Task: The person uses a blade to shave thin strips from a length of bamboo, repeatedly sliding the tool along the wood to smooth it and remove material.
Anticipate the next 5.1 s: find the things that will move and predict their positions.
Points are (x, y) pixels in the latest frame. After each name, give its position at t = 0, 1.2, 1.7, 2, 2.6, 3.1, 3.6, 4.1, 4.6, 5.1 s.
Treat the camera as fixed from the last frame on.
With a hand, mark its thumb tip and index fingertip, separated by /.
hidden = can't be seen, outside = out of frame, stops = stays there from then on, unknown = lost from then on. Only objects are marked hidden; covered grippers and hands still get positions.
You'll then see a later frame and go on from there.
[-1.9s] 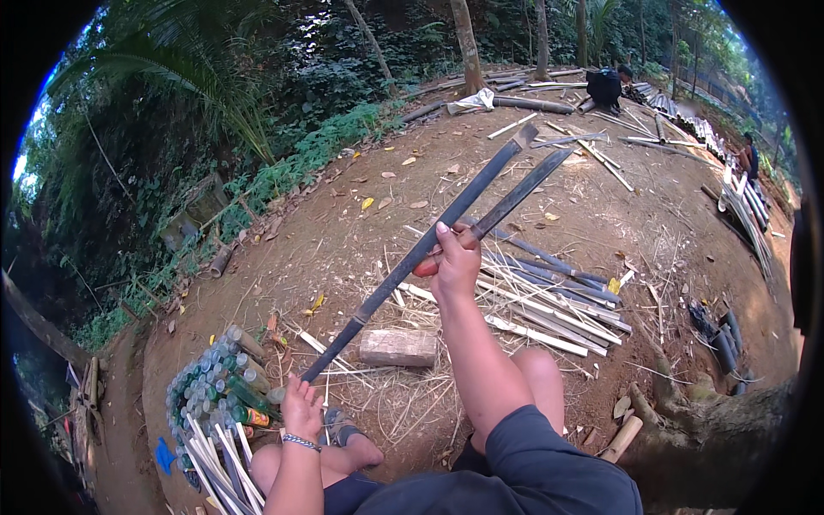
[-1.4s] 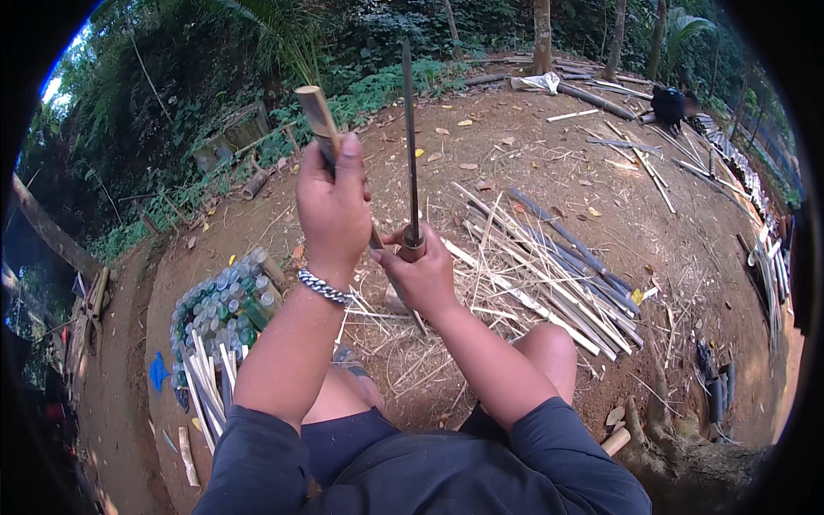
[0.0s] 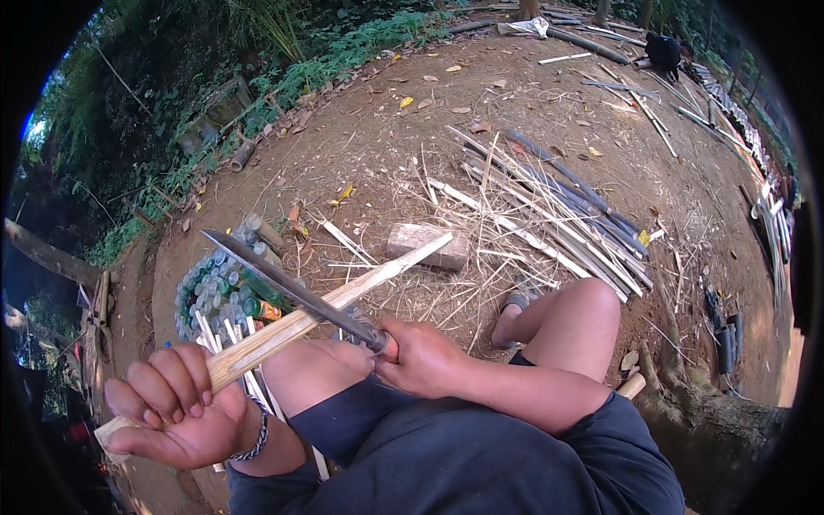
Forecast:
long bamboo slat: (303, 322) (312, 330) (330, 293) (332, 276) (342, 239) (336, 240) (331, 241) (306, 226) (330, 288) (328, 300)
machete with reddish handle: (309, 299) (386, 277) (341, 295) (375, 265) (411, 239) (460, 250) (457, 258) (413, 228) (375, 276) (388, 273)
left hand: (112, 450)/(153, 419) (120, 470)/(168, 453) (97, 411)/(148, 412) (83, 387)/(128, 390) (89, 250)/(86, 285) unknown
right hand: (387, 356)/(392, 337) (418, 340)/(422, 327) (415, 332)/(416, 319) (417, 317)/(421, 308) (443, 279)/(445, 277) (476, 275)/(478, 276) (465, 284)/(469, 288) (426, 281)/(432, 278) (425, 335)/(426, 323) (433, 344)/(435, 332)

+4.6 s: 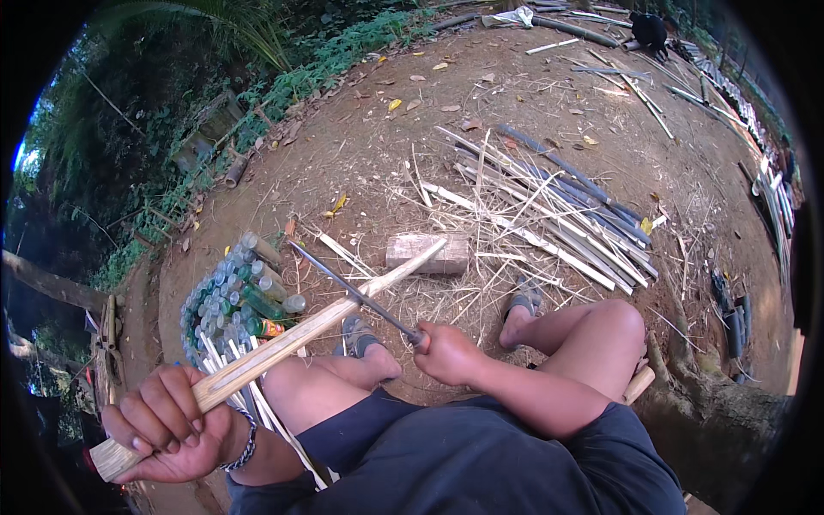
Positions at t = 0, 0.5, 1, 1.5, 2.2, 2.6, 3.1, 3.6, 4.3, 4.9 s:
long bamboo slat: (309, 330) (307, 343) (311, 318) (321, 293) (322, 260) (314, 265) (306, 274) (308, 286) (310, 296) (313, 297)
machete with reddish handle: (364, 299) (378, 294) (293, 341) (308, 312) (446, 253) (454, 263) (372, 253) (392, 264) (350, 279) (375, 273)
left hand: (120, 483)/(145, 444) (141, 498)/(162, 460) (123, 493)/(148, 452) (84, 434)/(118, 408) (70, 273)/(77, 313) (49, 278)/(74, 296) (64, 367)/(100, 321) (83, 408)/(108, 364) (113, 454)/(130, 403) (105, 444)/(125, 396)
right hand: (418, 354)/(419, 341) (428, 361)/(430, 348) (392, 375)/(390, 357) (396, 343)/(393, 328) (466, 276)/(469, 274) (466, 288)/(472, 289) (402, 302)/(406, 295) (417, 311)/(422, 303) (397, 343)/(400, 331) (419, 326)/(420, 317)

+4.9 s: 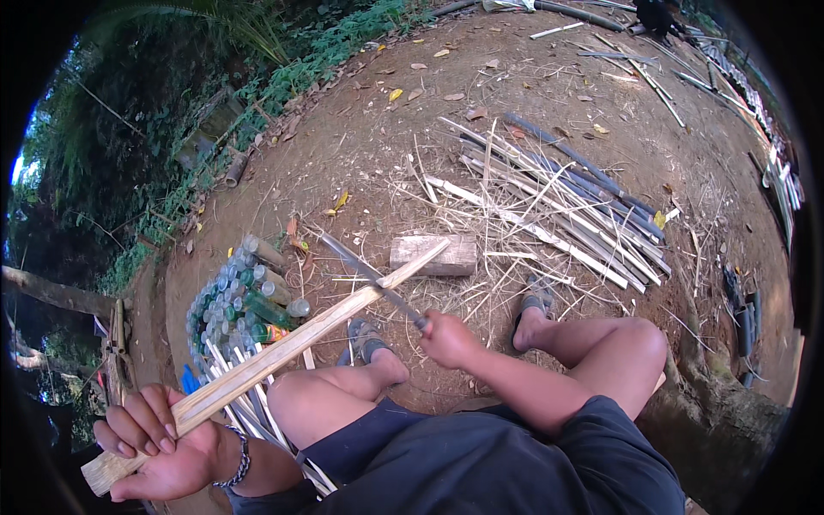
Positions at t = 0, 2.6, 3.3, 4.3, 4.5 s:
long bamboo slat: (305, 335) hidden (300, 283) (297, 341) (289, 358)
machete with reddish handle: (379, 283) (438, 260) (483, 267) (244, 351) (305, 330)
right hand: (426, 339)/(427, 328) (461, 287)/(465, 290) (474, 288)/(482, 289) (343, 389)/(344, 366) (376, 381)/(373, 354)

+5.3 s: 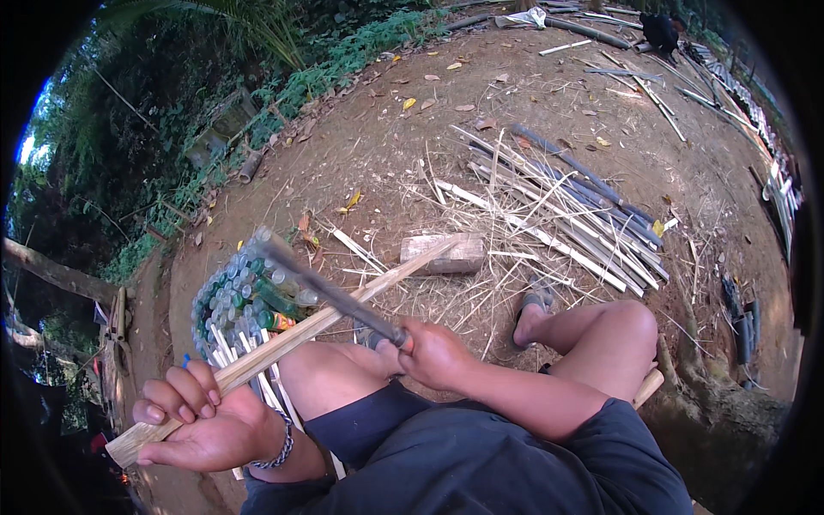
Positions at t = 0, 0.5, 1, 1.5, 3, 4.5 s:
long bamboo slat: (310, 327) (314, 319) (326, 309) (334, 299) (339, 291) (341, 251)
machete with reddish handle: (339, 297) (378, 275) (393, 266) (351, 268) (372, 265) (418, 237)
left hand: (139, 464)/(158, 410) (137, 465)/(155, 413) (128, 451)/(148, 406) (127, 455)/(147, 402) (119, 441)/(144, 395) (89, 257)/(97, 271)
right hand: (411, 350)/(414, 334) (413, 338)/(417, 326) (416, 325)/(421, 312) (402, 329)/(406, 315) (421, 315)/(424, 305) (443, 272)/(446, 269)

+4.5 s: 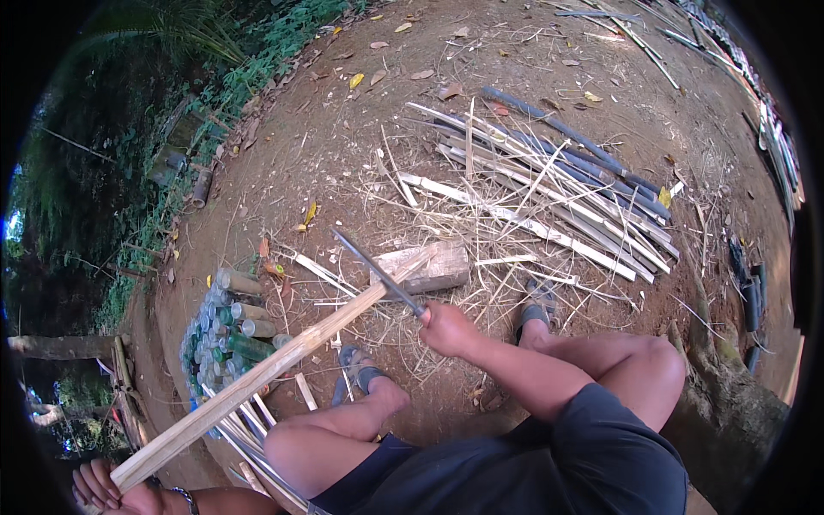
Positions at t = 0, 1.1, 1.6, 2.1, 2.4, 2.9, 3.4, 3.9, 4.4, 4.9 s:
long bamboo slat: (291, 354) (284, 353) (285, 348) (287, 342) (268, 359) (263, 427) (280, 477) (271, 467) (265, 400) (268, 364)
machete with reddish handle: (386, 279) (351, 316) (345, 323) (456, 272) (459, 273) (325, 319) (299, 386) (310, 364) (344, 317) (396, 282)
right hand: (425, 320)/(428, 312) (415, 337)/(414, 327) (421, 329)/(422, 318) (471, 308)/(476, 311) (467, 311)/(476, 314) (386, 384)/(389, 369) (384, 426)/(383, 407) (397, 404)/(392, 383) (409, 356)/(410, 345) (439, 322)/(440, 311)

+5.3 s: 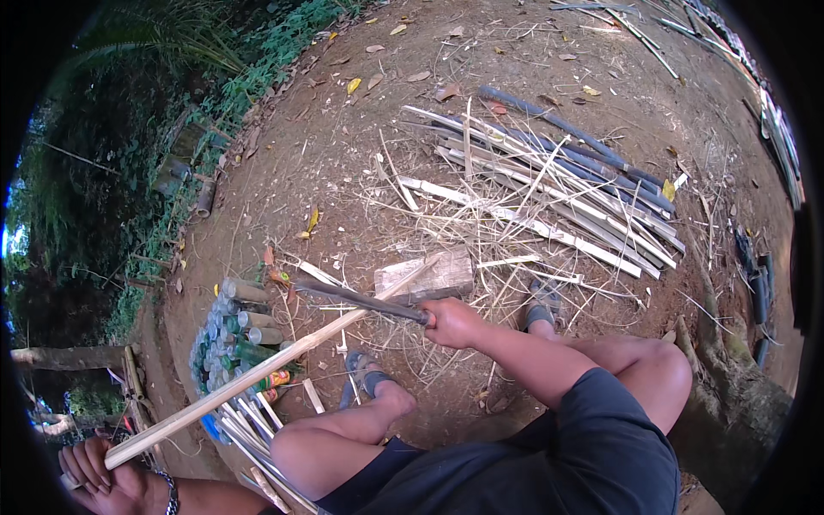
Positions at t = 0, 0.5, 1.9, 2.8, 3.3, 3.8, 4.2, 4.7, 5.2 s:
long bamboo slat: (277, 360) (276, 354) (264, 481) (263, 487) (265, 486) (281, 446) (282, 413) (280, 401) (280, 404)
machete with reddish handle: (368, 303) (462, 272) (339, 358) (275, 424) (369, 351) (402, 318) (352, 342) (413, 302) (469, 281)
right hand: (430, 328)/(428, 316) (478, 295)/(482, 295) (406, 402)/(407, 385) (372, 454)/(374, 434) (440, 392)/(441, 379) (451, 357)/(453, 346) (432, 365)/(433, 351) (461, 334)/(463, 326) (496, 311)/(503, 309)

